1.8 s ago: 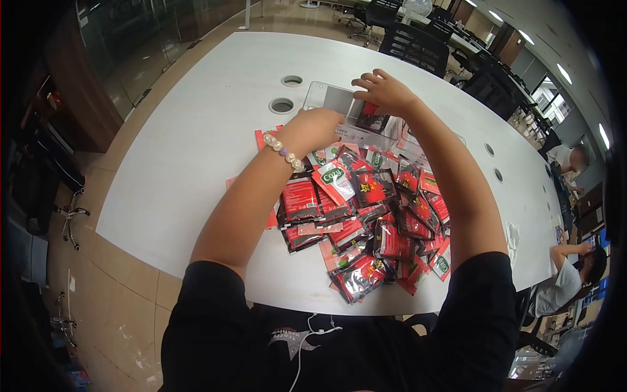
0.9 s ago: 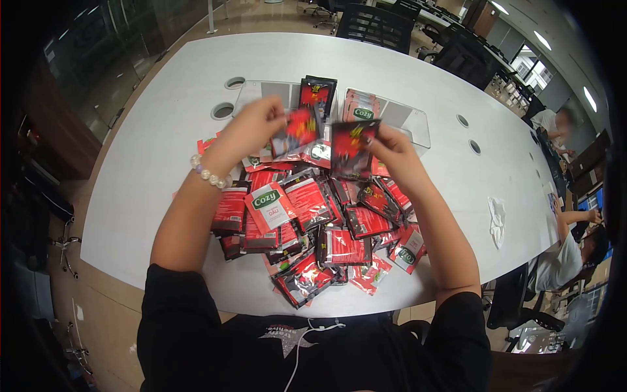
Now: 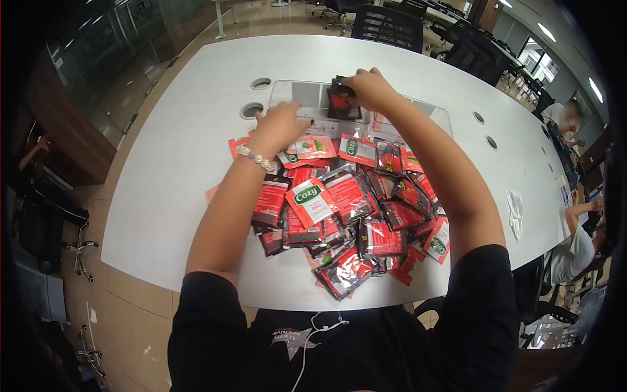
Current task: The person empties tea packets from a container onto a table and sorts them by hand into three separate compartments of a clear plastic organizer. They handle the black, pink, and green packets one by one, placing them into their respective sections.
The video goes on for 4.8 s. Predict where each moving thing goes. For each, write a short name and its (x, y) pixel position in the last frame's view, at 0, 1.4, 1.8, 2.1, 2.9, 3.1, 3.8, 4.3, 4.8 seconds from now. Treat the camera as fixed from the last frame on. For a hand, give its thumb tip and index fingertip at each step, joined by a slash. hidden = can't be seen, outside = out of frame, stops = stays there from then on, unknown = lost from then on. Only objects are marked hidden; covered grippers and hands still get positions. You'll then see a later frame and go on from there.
black and red packet: (343, 103) (365, 101) hidden hidden hidden hidden hidden hidden hidden
black and red packet: hidden (357, 158) (368, 85) (349, 96) (351, 107) stops
black and red packet: hidden hidden hidden hidden hidden (385, 191) (369, 165) (373, 159) (369, 143)
black and red packet: hidden hidden hidden hidden (423, 191) (423, 191) (427, 185) (444, 156) (395, 164)
left hand: (306, 123)/(297, 104) (365, 145)/(365, 156) (362, 89)/(358, 86) (343, 89)/(345, 85) (397, 184)/(400, 164) (397, 199)/(402, 184) (371, 155)/(370, 150) (369, 147)/(376, 145) (385, 154)/(392, 144)
right hand: (354, 102)/(346, 88) (412, 166)/(414, 160) (404, 190)/(408, 171) (401, 188)/(405, 171) (438, 192)/(441, 178) (440, 180)/(437, 163) (427, 194)/(430, 174) (448, 150)/(443, 141) (403, 176)/(400, 161)

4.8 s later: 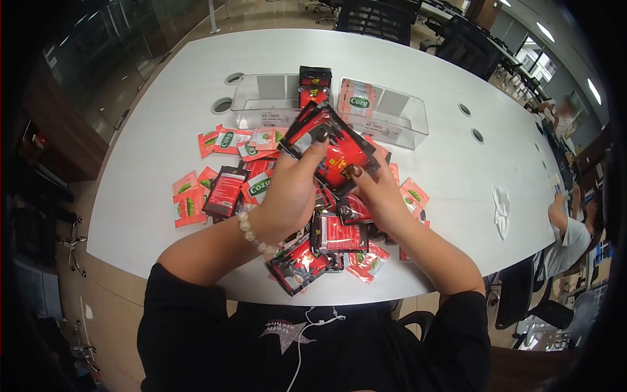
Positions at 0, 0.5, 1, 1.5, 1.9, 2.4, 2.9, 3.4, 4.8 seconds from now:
black and red packet: (309, 132) (312, 81) hidden hidden hidden hidden hidden hidden hidden
black and red packet: (336, 153) (314, 82) (310, 94) (318, 90) (319, 96) stops
red Cozy tea packet: (324, 141) (324, 141) (324, 141) (324, 141) (314, 138) (314, 119) (324, 117) (296, 93) hidden
red Cozy tea packet: (360, 151) (360, 151) (360, 151) (361, 150) (362, 150) (363, 149) (348, 98) (310, 90) hidden
red Cozy tea packet: (259, 186) (259, 186) (259, 186) (259, 186) (259, 186) (259, 186) (259, 186) (261, 191) (328, 132)
red Cozy tea packet: (417, 239) (417, 239) (417, 239) (417, 239) (417, 239) (417, 239) (417, 239) (417, 239) (409, 116)
left hand: (326, 142)/(336, 132) (276, 88)/(273, 71) (304, 116)/(299, 109) (313, 113)/(311, 99) (299, 89)/(282, 63) (314, 123)/(315, 128) (323, 120)/(325, 114) (294, 98)/(291, 83) (321, 126)/(327, 114)
right hand: (349, 166)/(352, 151) (321, 79)/(316, 67) (324, 108)/(323, 95) (330, 125)/(324, 115) (333, 156)/(328, 143) (362, 152)/(355, 140) (371, 110)/(362, 96) (285, 211)/(268, 191) (410, 136)/(409, 119)

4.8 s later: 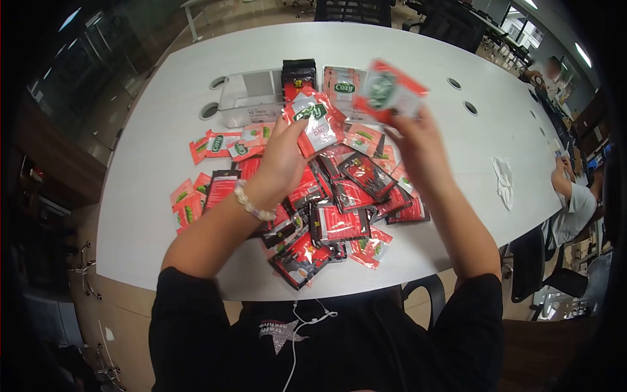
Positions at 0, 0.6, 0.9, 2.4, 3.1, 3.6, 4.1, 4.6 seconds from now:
red Cozy tea packet: (390, 93) (294, 116) (323, 87) (403, 90) (397, 90) stops
left hand: (303, 116)/(309, 103) (300, 116)/(270, 91) (314, 93)/(308, 54) (396, 97)/(394, 53) (454, 80)/(460, 60) outside (313, 249)/(333, 249) (246, 214)/(245, 182)
right hand: (395, 113)/(392, 96) (308, 136)/(310, 108) (334, 104)/(331, 84) (404, 101)/(405, 112) (409, 96)/(410, 101) (436, 77)/(437, 74) (411, 88)/(407, 72) (287, 241)/(259, 220)

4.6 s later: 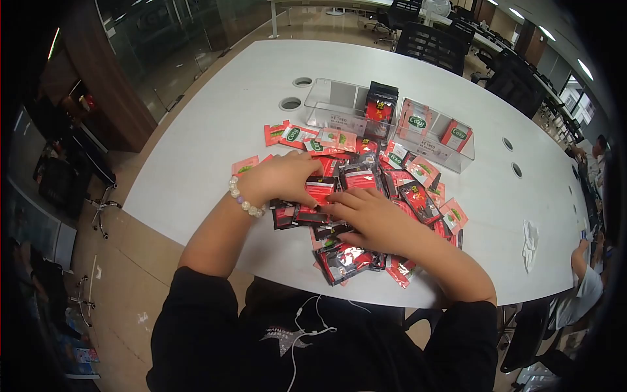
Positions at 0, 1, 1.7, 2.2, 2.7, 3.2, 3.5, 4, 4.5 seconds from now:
black and red packet: (318, 191) (355, 124) (337, 146) (355, 71) hidden hidden hidden hidden hidden
black and red packet: hidden (376, 150) (354, 155) (355, 74) (355, 96) (380, 91) (380, 91) hidden hidden
black and red packet: hidden hidden hidden hidden hidden (374, 177) (364, 110) (355, 99) (356, 99)
left hand: (310, 202)/(316, 174) (342, 147)/(343, 124) (350, 157)/(349, 138) (355, 77)/(347, 62) (347, 96)/(334, 84) (367, 184)/(388, 163) (359, 107)/(362, 98) (351, 101)/(352, 72) (349, 141)/(354, 127)
right hand: (343, 236)/(327, 209) (390, 154)/(385, 145) (365, 181)/(373, 167) (375, 168)/(379, 143) (365, 183)/(367, 156) (379, 186)/(379, 174) (409, 145)/(414, 123) (400, 161)/(400, 150) (378, 185)/(372, 172)

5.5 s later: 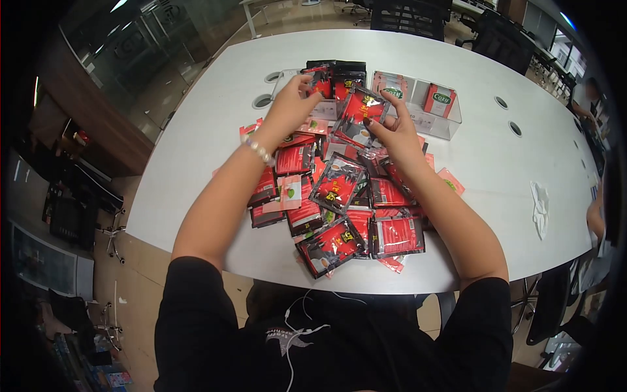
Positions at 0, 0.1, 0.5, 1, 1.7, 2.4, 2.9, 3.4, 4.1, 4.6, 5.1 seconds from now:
black and red packet: (316, 82) (317, 83) (307, 62) (354, 90) (309, 73) hidden hidden hidden hidden hidden hidden
black and red packet: (361, 117) (364, 117) (374, 114) (383, 109) (311, 76) (321, 83) stops
black and red packet: hidden hidden hidden hidden hidden hidden hidden hidden hidden (379, 160) (370, 109)
left hand: (318, 97)/(311, 82) (311, 90)/(300, 80) (296, 58)/(293, 57) (364, 53)/(365, 48) (301, 75)/(310, 60) (314, 91)/(299, 68) (321, 101)/(317, 105) (319, 93)/(316, 88) (354, 143)/(356, 123) (360, 189)/(368, 157) (364, 113)/(368, 108)
right hand: (368, 126)/(380, 97) (372, 124)/(383, 99) (381, 116)/(377, 112) (387, 108)/(387, 101) (379, 134)/(376, 115) (369, 152)/(365, 137) (369, 151)/(362, 138) (369, 162)/(365, 144) (398, 157)/(391, 142) (402, 176)/(397, 148) (404, 90)/(393, 87)

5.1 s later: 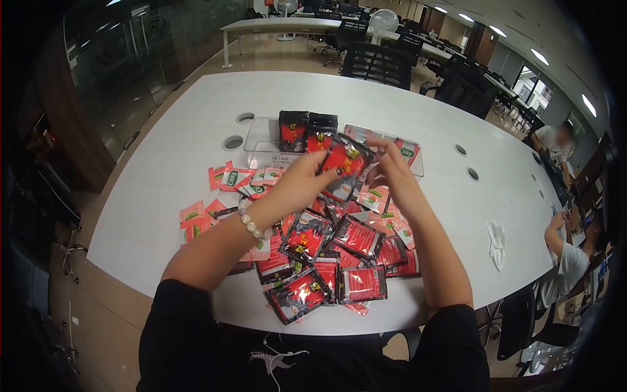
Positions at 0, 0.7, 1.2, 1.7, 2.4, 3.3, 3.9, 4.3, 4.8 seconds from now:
black and red packet: (342, 168) (328, 148) (341, 162) (315, 138) (357, 200) (287, 137) hidden hidden hidden
black and red packet: hidden (370, 179) (354, 167) (344, 151) (362, 198) (287, 139) (290, 140) (292, 139) (292, 135)
left hand: (336, 171)/(340, 166) (325, 157)/(328, 141) (348, 170)/(354, 157) (330, 153)/(325, 129) (354, 187)/(370, 188) (282, 150)/(283, 136) (284, 153)/(278, 141) (289, 147)/(281, 136) (293, 173)/(281, 140)
right hand: (378, 154)/(367, 149) (372, 169)/(375, 167) (383, 161)/(386, 148) (345, 181)/(348, 166) (367, 182)/(371, 149) (449, 131)/(447, 112) (411, 144)/(402, 135) (373, 171)/(366, 162) (347, 214)/(339, 188)

